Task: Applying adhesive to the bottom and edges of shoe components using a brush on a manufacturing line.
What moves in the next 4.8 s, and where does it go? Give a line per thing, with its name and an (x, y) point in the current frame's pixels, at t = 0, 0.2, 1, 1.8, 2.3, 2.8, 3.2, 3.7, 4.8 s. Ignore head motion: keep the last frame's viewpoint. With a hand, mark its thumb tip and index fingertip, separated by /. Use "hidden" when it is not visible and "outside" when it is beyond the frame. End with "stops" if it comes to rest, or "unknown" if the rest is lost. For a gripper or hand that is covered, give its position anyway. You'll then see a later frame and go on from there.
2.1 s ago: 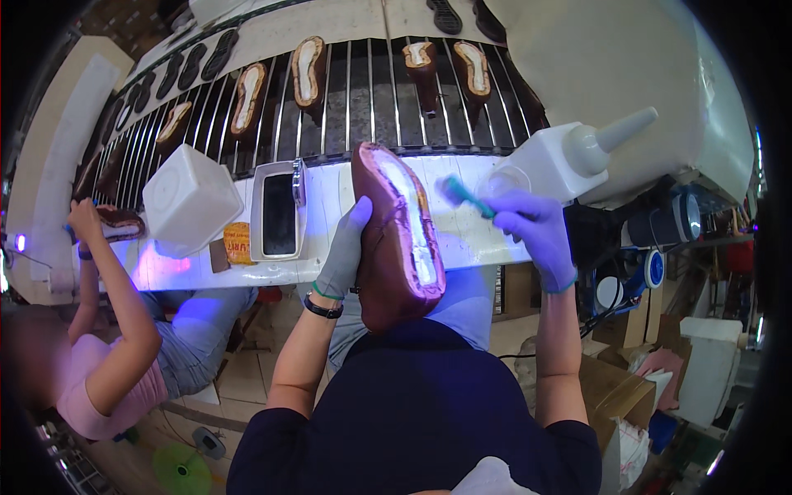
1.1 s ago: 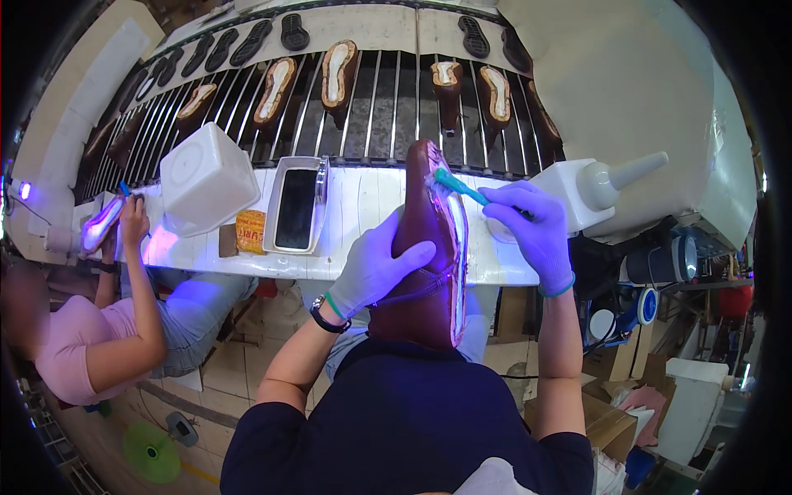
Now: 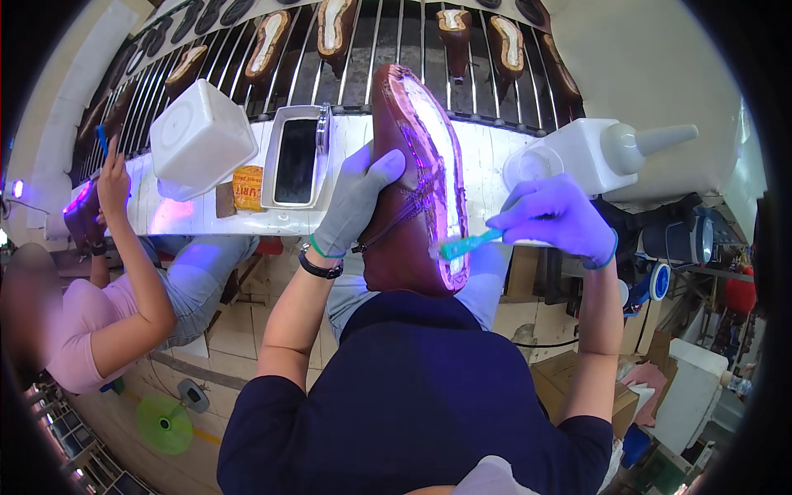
green toothbrush: (471, 243) (472, 244) (481, 236) (480, 220) (455, 177) (551, 163) (530, 184) (547, 197) (547, 197)
brown leather boot: (415, 188) (413, 185) (431, 220) (430, 246) (420, 216) (395, 188) (414, 172) (419, 179) (359, 25)
left hand: (400, 156)/(413, 154) (395, 147)/(409, 147) (437, 162)/(460, 171) (464, 240)/(484, 228) (464, 200)/(463, 166) (393, 164)/(403, 143) (385, 142)/(391, 124) (371, 167)/(386, 168) (367, 206)/(375, 199)
right hand: (509, 241)/(496, 225) (509, 232)/(497, 215) (517, 230)/(503, 212) (517, 219)/(500, 200) (505, 182)/(490, 159) (571, 181)/(573, 177) (544, 200)/(553, 181) (453, 219)/(447, 181) (362, 138)/(355, 122)

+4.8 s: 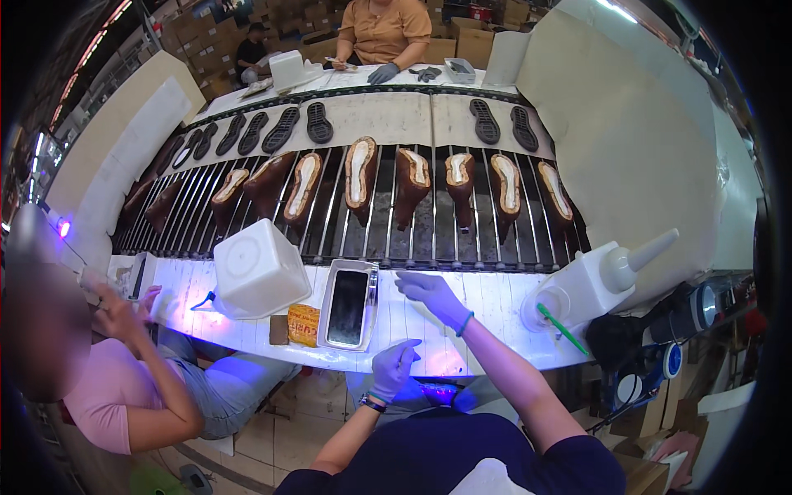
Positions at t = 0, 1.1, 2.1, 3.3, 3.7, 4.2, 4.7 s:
left hand: (411, 349)/(417, 342) (516, 348)/(499, 349) (518, 353)/(503, 351) (511, 358)/(499, 354) (514, 354)/(508, 351) (440, 363)/(439, 364) (441, 361)/(440, 361)

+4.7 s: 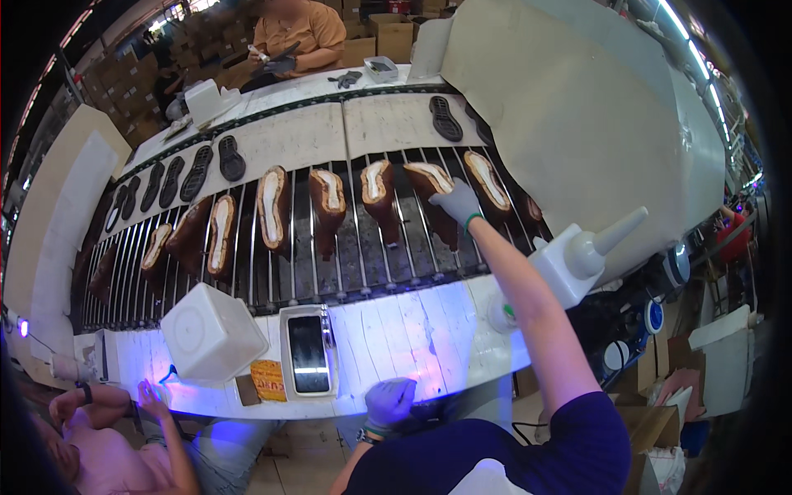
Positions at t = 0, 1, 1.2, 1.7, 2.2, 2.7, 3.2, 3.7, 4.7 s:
green toothbrush: (509, 311) (517, 314) (520, 313) (487, 371) (472, 379) (476, 322) (474, 336) (454, 435) (459, 411)
brown leather boot: (433, 196) (397, 386) (406, 392) (441, 392) (447, 394) (448, 395) (443, 396) (443, 398) (450, 402)
left hand: (412, 385)/(411, 385) (400, 385)/(392, 364) (419, 391)/(403, 368) (417, 379)/(430, 369) (450, 384)/(427, 367) (452, 383)/(436, 375) (453, 387)/(431, 376) (456, 388)/(430, 371) (456, 409)/(442, 364)
right hand: (434, 200)/(455, 187) (530, 326)/(533, 320) (531, 327)/(524, 323) (507, 384)/(497, 372) (491, 392)/(488, 378) (495, 341)/(494, 332) (493, 354)/(490, 349) (482, 427)/(475, 417) (492, 409)/(485, 398)

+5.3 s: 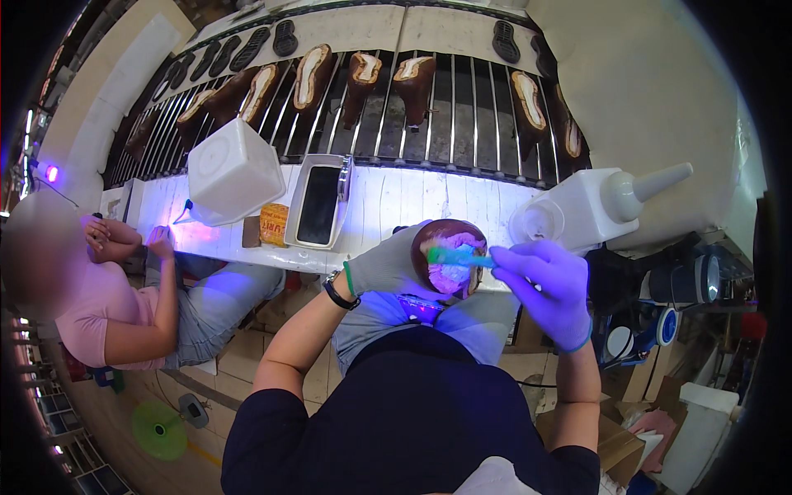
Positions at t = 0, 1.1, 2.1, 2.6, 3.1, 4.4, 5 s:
green toothbrush: (462, 259) (456, 279) (544, 245) (490, 285) (485, 243) (485, 208) (480, 303)
brown leather boot: (448, 257) (456, 243) (383, 246) (433, 249) (440, 253) (443, 253) (433, 246)
left hand: (447, 302)/(464, 235) (440, 285)/(463, 236) (384, 253)/(389, 231) (414, 206)/(432, 206) (432, 217)/(440, 208) (444, 245)/(439, 203) (429, 220)/(437, 202)
right hand: (508, 269)/(506, 247) (513, 272)/(508, 256) (551, 255)/(542, 250) (522, 296)/(515, 274) (513, 264)/(509, 244) (524, 221)/(510, 204) (514, 291)/(502, 276)

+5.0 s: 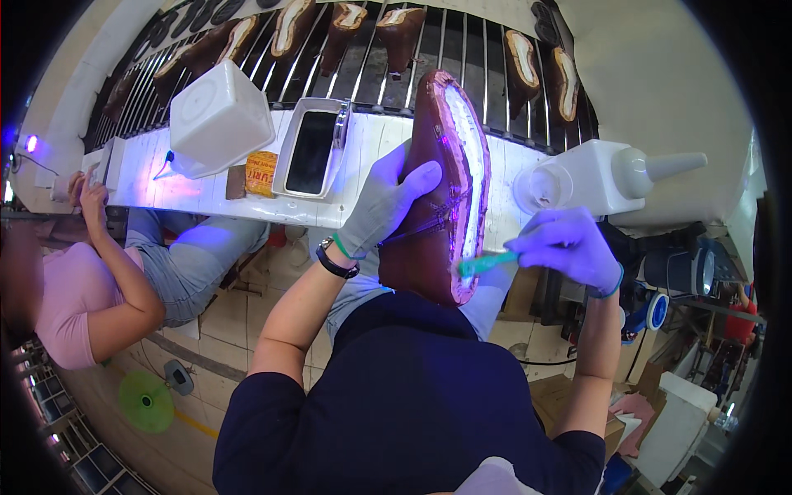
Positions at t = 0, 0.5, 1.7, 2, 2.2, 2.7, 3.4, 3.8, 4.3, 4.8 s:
green toothbrush: (489, 262) (491, 263) (497, 254) (508, 274) (503, 255) (568, 161) (584, 210) (587, 208) (607, 231) (584, 250)
brown leather boot: (439, 196) (440, 189) (441, 275) (440, 281) (442, 270) (434, 208) (422, 168) (431, 109) (444, 33) (444, 33)
brown leather boot: (522, 67) (522, 67) (522, 67) (522, 67) (522, 67) (522, 67) (522, 67) (522, 67) (522, 67) (502, 49)
left hand: (438, 165)/(445, 149) (441, 146)/(449, 142) (505, 294)/(501, 282) (487, 304)/(509, 288) (487, 293)/(506, 280) (442, 152)/(453, 168) (400, 233)/(405, 155) (428, 152)/(425, 124) (443, 76)/(395, 54) (522, 34)/(514, 44)
right hand: (526, 252)/(515, 235) (529, 254)/(518, 235) (526, 249)/(514, 231) (536, 261)/(525, 245) (532, 254)/(523, 237) (576, 193)/(571, 176) (577, 231)/(568, 229) (582, 228)/(571, 228) (597, 246)/(591, 241) (580, 265)/(577, 260)

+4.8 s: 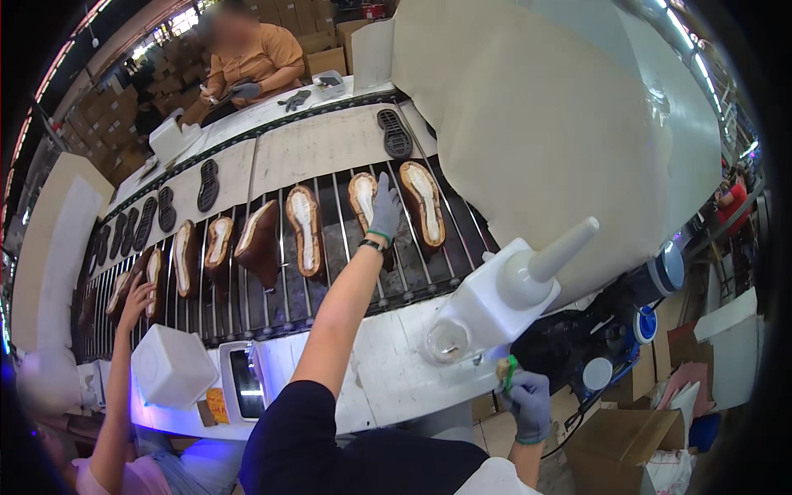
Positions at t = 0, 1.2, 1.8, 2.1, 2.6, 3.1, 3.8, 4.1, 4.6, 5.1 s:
green toothbrush: (509, 377) (469, 354) (460, 343) (464, 349) (373, 446) (379, 434) (397, 381) (389, 421) (380, 444) (373, 473)
brown leather boot: (368, 208) (291, 314) (326, 424) (334, 431) (372, 418) (381, 417) (376, 421) (370, 425) stops
left hand: (380, 176)/(385, 182) (330, 331)/(302, 292) (344, 423)/(338, 396) (308, 418)/(326, 399) (345, 406)/(360, 388) (382, 410)/(355, 391) (384, 417)/(353, 410) (382, 417)/(346, 412) (374, 415)/(346, 404) (379, 424)/(354, 397)
right hand: (510, 392)/(504, 391) (480, 373)/(484, 360) (473, 362)/(473, 354) (472, 361)/(462, 355) (401, 453)/(389, 441) (406, 446)/(397, 431) (420, 398)/(416, 385) (413, 434)/(404, 422) (406, 453)/(395, 441) (402, 472)/(384, 463)

